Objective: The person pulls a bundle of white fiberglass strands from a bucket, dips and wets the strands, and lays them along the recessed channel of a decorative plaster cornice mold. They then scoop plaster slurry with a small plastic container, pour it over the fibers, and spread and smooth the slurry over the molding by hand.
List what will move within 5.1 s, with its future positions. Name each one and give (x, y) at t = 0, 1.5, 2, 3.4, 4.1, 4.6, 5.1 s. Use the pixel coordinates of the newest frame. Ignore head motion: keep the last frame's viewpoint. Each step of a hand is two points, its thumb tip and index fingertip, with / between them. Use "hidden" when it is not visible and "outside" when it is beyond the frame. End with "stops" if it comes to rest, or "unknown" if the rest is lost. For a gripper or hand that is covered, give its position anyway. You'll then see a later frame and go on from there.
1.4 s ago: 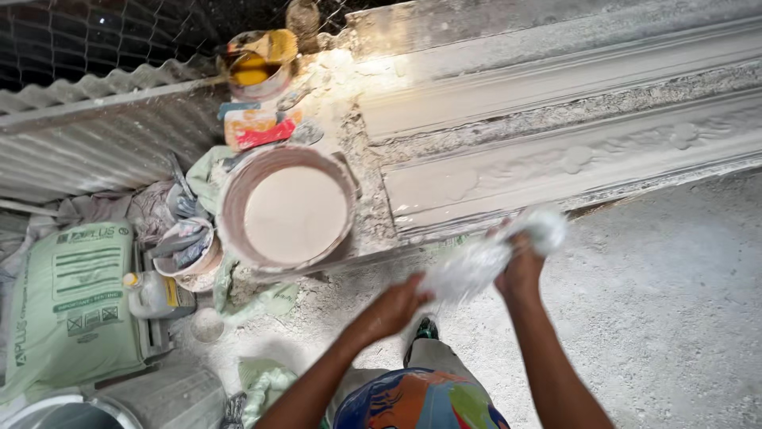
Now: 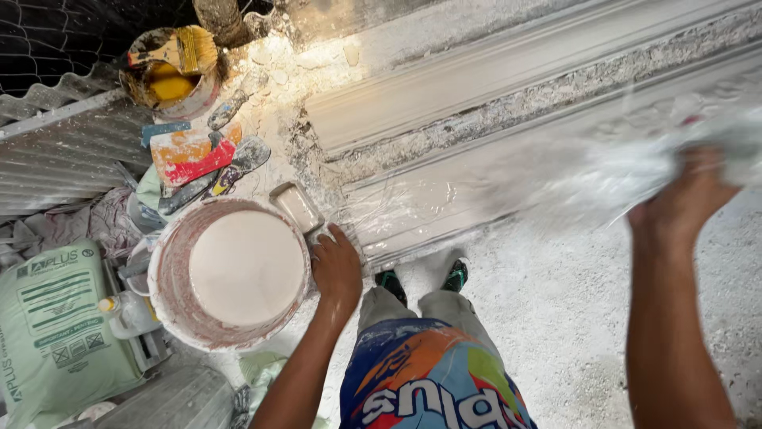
bundle of white fiberglass strands: (673, 157) (642, 76) (597, 115) outside (704, 94) outside outside
left hand: (349, 243)/(338, 224) (374, 209)/(372, 214) (460, 212)/(469, 211) (489, 200)/(455, 201) (604, 175)/(575, 157) (573, 176)/(544, 168) (587, 163)/(564, 159)
right hand: (688, 142)/(695, 143) (675, 38)/(664, 44) (621, 100)/(620, 83) outside outside/(741, 44) outside outside

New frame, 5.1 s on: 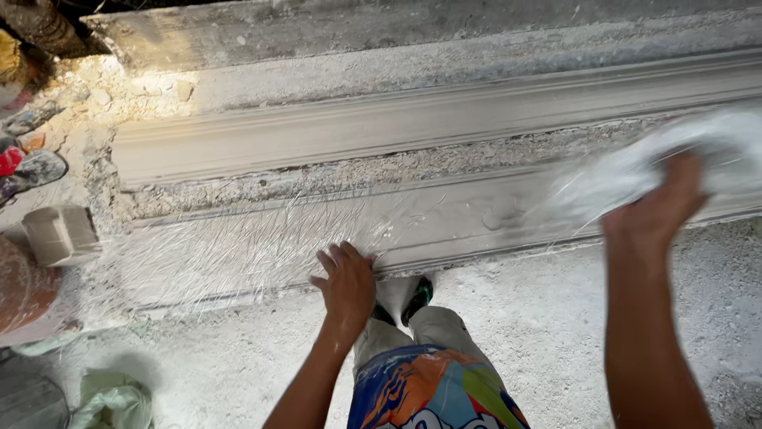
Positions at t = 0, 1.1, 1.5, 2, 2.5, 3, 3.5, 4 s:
bundle of white fiberglass strands: (673, 157) (679, 136) (706, 119) (745, 137) (708, 176) (719, 170) (754, 156) outside
left hand: (368, 246)/(351, 237) (456, 238)/(448, 226) (482, 231)/(481, 223) (527, 242)/(528, 237) (563, 245)/(564, 242) (608, 246)/(612, 239) (697, 230)/(685, 219) (730, 219)/(702, 200)
right hand: (685, 147)/(665, 127) (688, 124)/(669, 119) (756, 98)/(728, 87) outside/(745, 113) (741, 162)/(708, 147) (752, 156)/(713, 150) outside/(727, 138) outside

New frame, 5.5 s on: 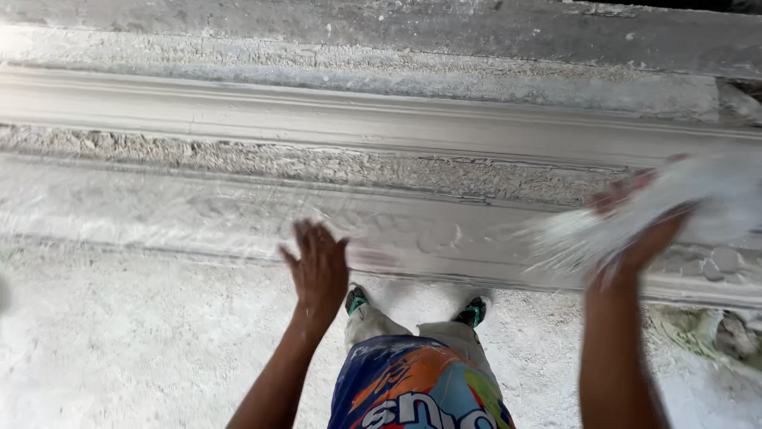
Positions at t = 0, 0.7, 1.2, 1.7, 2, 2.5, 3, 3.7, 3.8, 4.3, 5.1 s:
bundle of white fiberglass strands: (649, 209) (576, 234) (679, 223) (736, 209) (571, 232) (605, 245) (733, 221) (695, 239) (750, 221) (671, 254) outside
left hand: (344, 239)/(324, 224) (492, 285)/(484, 267) (398, 249)/(368, 232) (359, 249)/(354, 252) (500, 291)/(507, 295) (508, 277)/(496, 254) (511, 258)/(487, 236) (619, 294)/(620, 293) (576, 285)/(582, 282) (599, 323)/(613, 298) (560, 273)/(551, 264)
right hand: (693, 194)/(662, 169) (605, 207)/(570, 195) (731, 199)/(691, 176) outside (608, 222)/(575, 209) (650, 228)/(611, 214) outside/(717, 184) (709, 228)/(675, 213) outside/(740, 188) (703, 248)/(670, 224) outside

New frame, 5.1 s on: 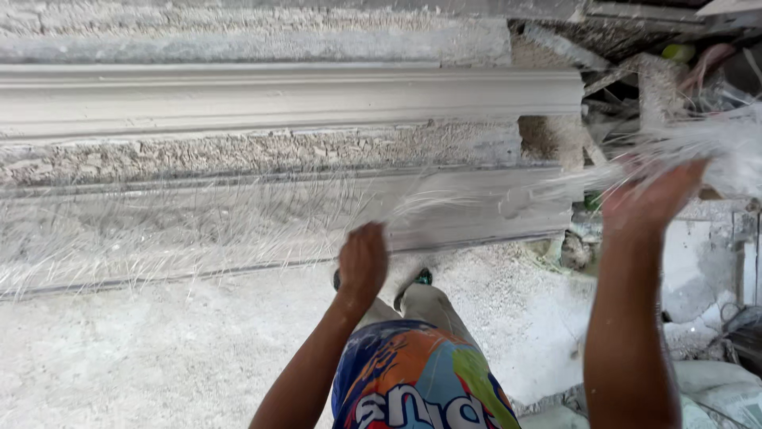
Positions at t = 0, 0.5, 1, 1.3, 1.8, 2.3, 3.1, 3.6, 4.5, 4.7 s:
bundle of white fiberglass strands: (673, 155) (613, 170) (610, 181) (692, 124) (712, 102) (692, 135) (735, 141) (750, 154) (726, 184) (673, 192)
left hand: (380, 236)/(375, 228) (417, 242)/(417, 248) (496, 251)/(494, 255) (425, 218)/(407, 215) (424, 223)/(414, 225) (497, 226)/(495, 227) (437, 223)/(431, 224) (507, 205)/(499, 209) (530, 184)/(511, 162) (596, 219)/(589, 214)
right hand: (695, 148)/(675, 136) (635, 158)/(612, 145) (653, 164)/(617, 146) (720, 122)/(689, 103) (725, 95)/(700, 101) (695, 120)/(683, 119) outside/(742, 120) outside (746, 173)/(732, 157) (670, 177)/(664, 175)

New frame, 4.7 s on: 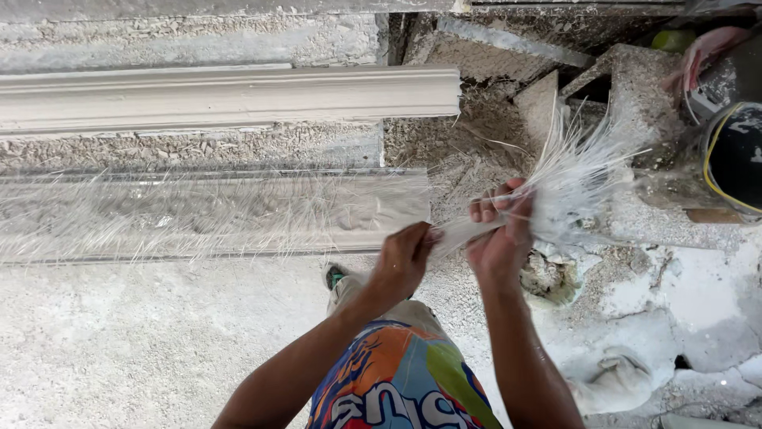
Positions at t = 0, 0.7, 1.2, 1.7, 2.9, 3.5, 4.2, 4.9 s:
bundle of white fiberglass strands: (524, 209) (705, 239) (514, 231) (683, 205) (570, 168) (454, 152) (359, 144) (7, 151)
left hand: (435, 236)/(434, 229) (373, 235)/(363, 236) (409, 239)/(405, 211) (390, 214)/(381, 216) (315, 234)/(313, 234) (247, 225)/(208, 216) (138, 214)/(143, 215) outside
right hand: (518, 189)/(513, 186) outside/(754, 224) (534, 205)/(515, 206) (735, 189)/(716, 192) (600, 131)/(585, 141) (458, 118)/(448, 128) (378, 100)/(358, 110) (19, 105)/(15, 90)

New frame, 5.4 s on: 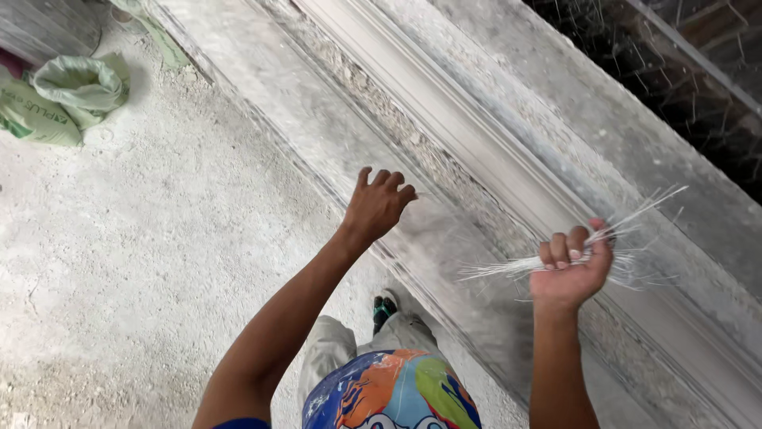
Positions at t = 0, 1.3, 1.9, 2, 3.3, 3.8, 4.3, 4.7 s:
bundle of white fiberglass strands: (571, 256) (268, 20) outside hidden hidden hidden hidden hidden
left hand: (406, 200)/(407, 197) (221, 18)/(236, 42) (206, 3)/outside outside outside outside outside outside
right hand: (600, 238)/(592, 227) (296, 7)/(297, 2) outside outside (243, 6)/(255, 8) outside outside (245, 30)/(261, 19)

